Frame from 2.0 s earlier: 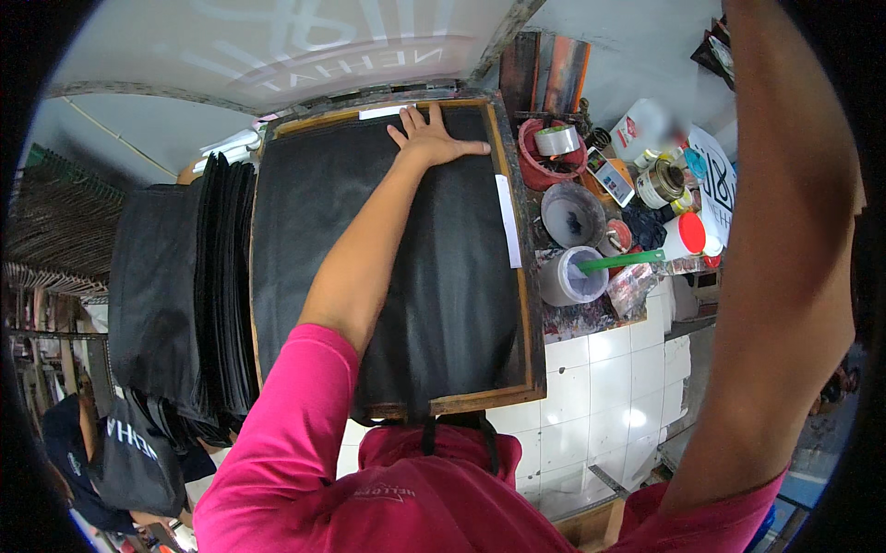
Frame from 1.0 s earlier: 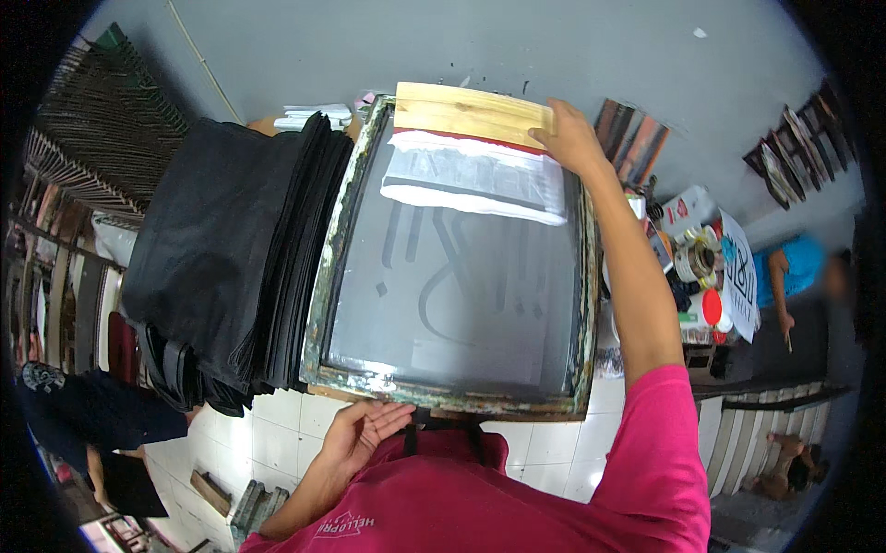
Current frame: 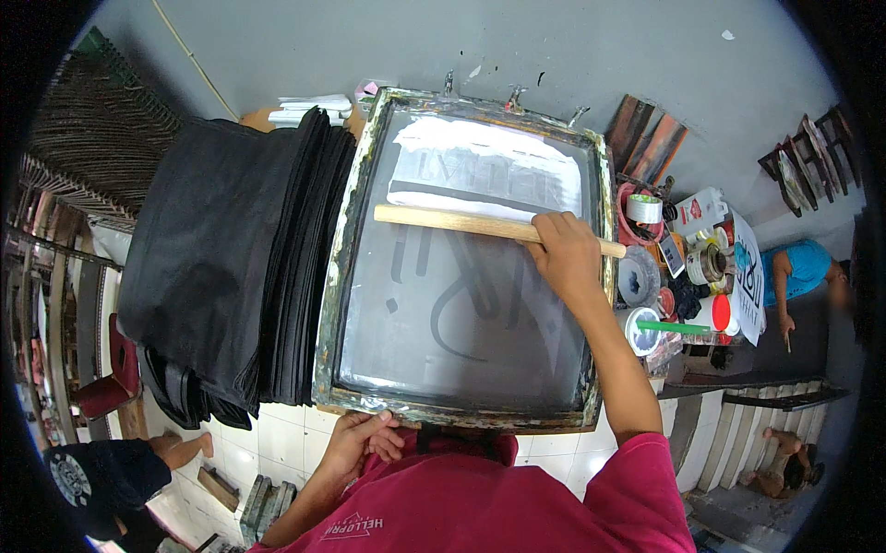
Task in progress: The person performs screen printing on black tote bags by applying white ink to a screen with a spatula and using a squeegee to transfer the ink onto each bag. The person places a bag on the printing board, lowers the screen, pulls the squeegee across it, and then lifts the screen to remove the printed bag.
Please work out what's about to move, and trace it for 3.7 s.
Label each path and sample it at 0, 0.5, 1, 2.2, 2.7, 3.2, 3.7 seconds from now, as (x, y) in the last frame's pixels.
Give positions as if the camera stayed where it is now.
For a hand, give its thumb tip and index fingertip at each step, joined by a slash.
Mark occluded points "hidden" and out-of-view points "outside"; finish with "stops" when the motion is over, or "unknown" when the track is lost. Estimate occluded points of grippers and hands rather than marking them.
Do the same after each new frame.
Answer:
wooden squeegee: (498, 228) (496, 158) (495, 123) (488, 213) (492, 178) (485, 116) (501, 126)
left hand: (383, 412)/(394, 428) (348, 350)/(354, 379) (432, 113)/(433, 91) (407, 209)/(406, 192) (358, 263)/(321, 198) (358, 414)/(309, 351) (357, 410)/(288, 370)
right hand: (529, 240)/(539, 228) (520, 175)/(534, 157) (534, 146)/(552, 128) (537, 231)/(561, 222) (542, 198)/(568, 190) (526, 132)/(547, 106) (621, 185)/(643, 144)

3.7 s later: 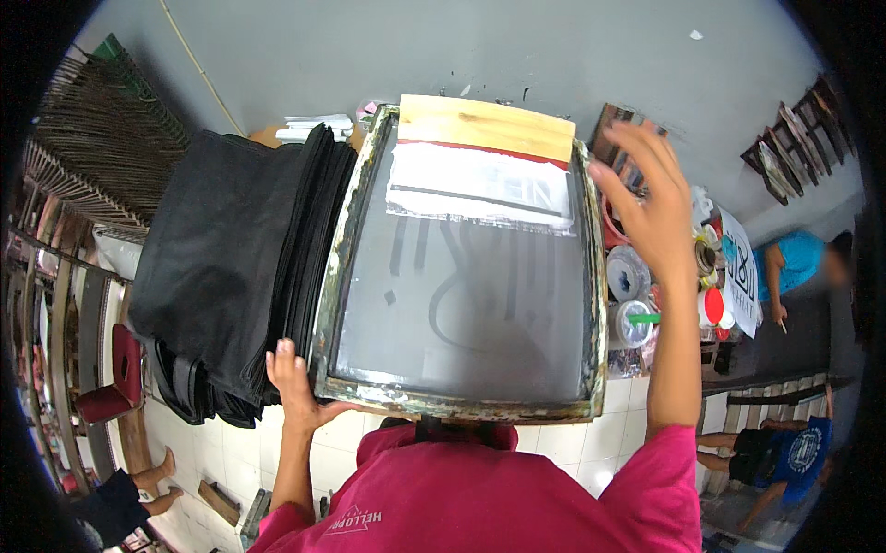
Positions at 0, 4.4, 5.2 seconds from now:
left hand: (360, 404)/(296, 357) (577, 222)/(536, 161) (582, 199)/(539, 143)

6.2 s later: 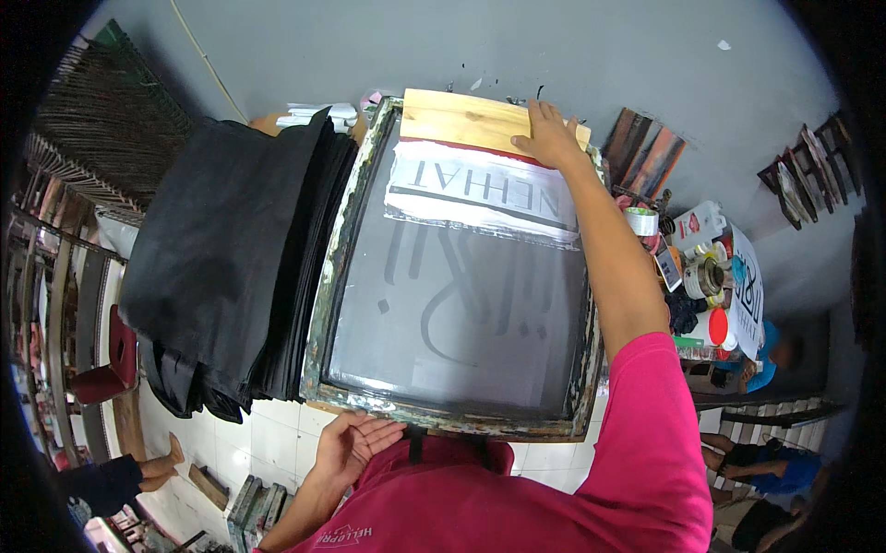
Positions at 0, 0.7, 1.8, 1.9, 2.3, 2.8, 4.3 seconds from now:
screen printing frame: (460, 270) (461, 268) (461, 264) (461, 264) (461, 264) (461, 264) (460, 332)
wooden squeegee: (491, 124) (487, 227) (491, 143) (490, 145) (481, 177) (474, 220) (524, 230)
left hand: (363, 416)/(376, 419) (344, 389)/(365, 405) (429, 138)/(423, 122) (428, 142)/(421, 124) (419, 171)/(414, 159) (407, 222)/(406, 199) (335, 386)/(132, 283)
right hand: (517, 139)/(533, 105) (520, 240)/(531, 228) (524, 167)/(555, 156) (523, 170)/(555, 159) (522, 198)/(554, 190) (530, 240)/(548, 228) (649, 370)/(672, 307)

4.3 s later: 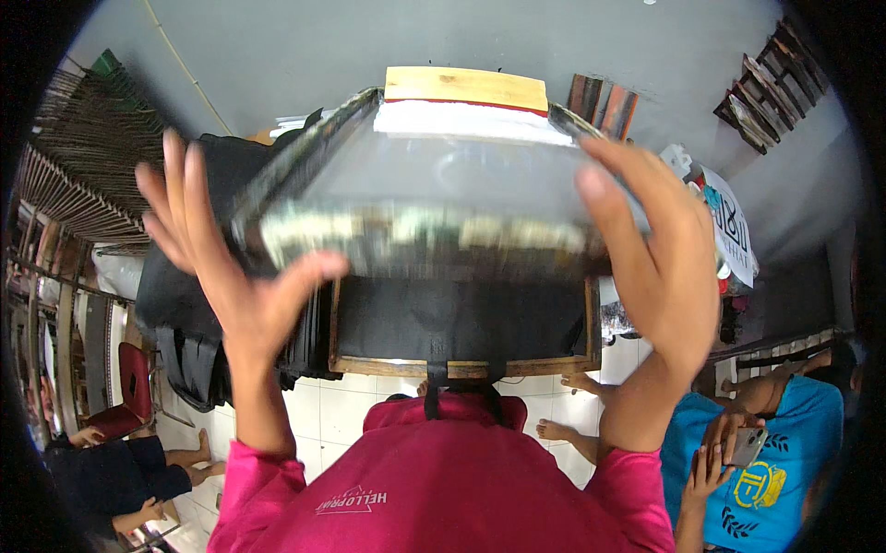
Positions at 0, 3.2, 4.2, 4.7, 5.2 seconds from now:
screen printing frame: (443, 180) hidden hidden (482, 16) (450, 233)
black tote bag: hidden (440, 261) (451, 247) (509, 211) hidden
left hand: (348, 267)/(195, 157) (544, 189)/(507, 142) (550, 178)/(503, 130) (498, 63)/(491, 56) (392, 377)/(405, 368)

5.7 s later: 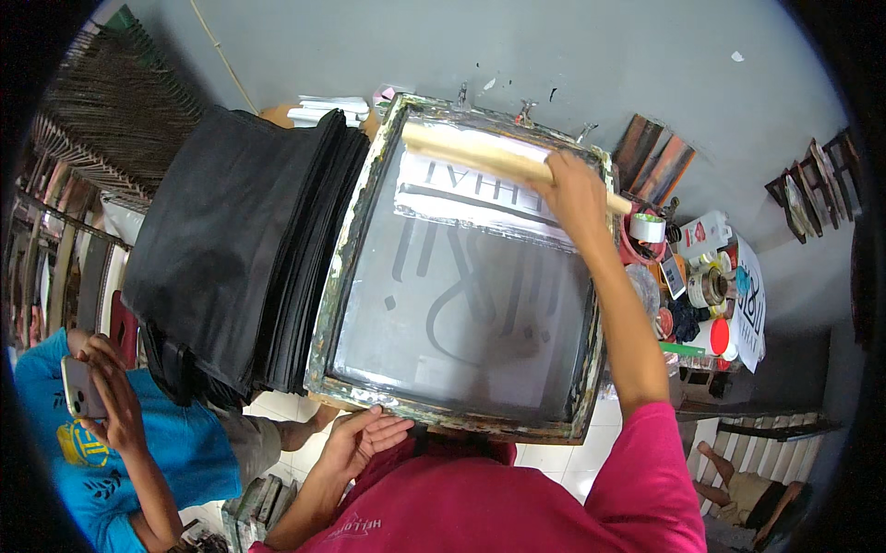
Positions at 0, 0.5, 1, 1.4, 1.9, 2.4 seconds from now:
wooden squeegee: (509, 165) (497, 196) (507, 129) (506, 147) (500, 200) (504, 188)
left hand: (373, 406)/(391, 415) (364, 396)/(382, 421) (426, 134)/(422, 113) (448, 140)/(442, 124) (427, 192)/(422, 178) (390, 266)/(352, 189)
right hand: (529, 185)/(549, 170) (519, 212)/(538, 195) (528, 151)/(547, 132) (531, 172)/(565, 163) (528, 222)/(557, 214) (534, 206)/(566, 202)

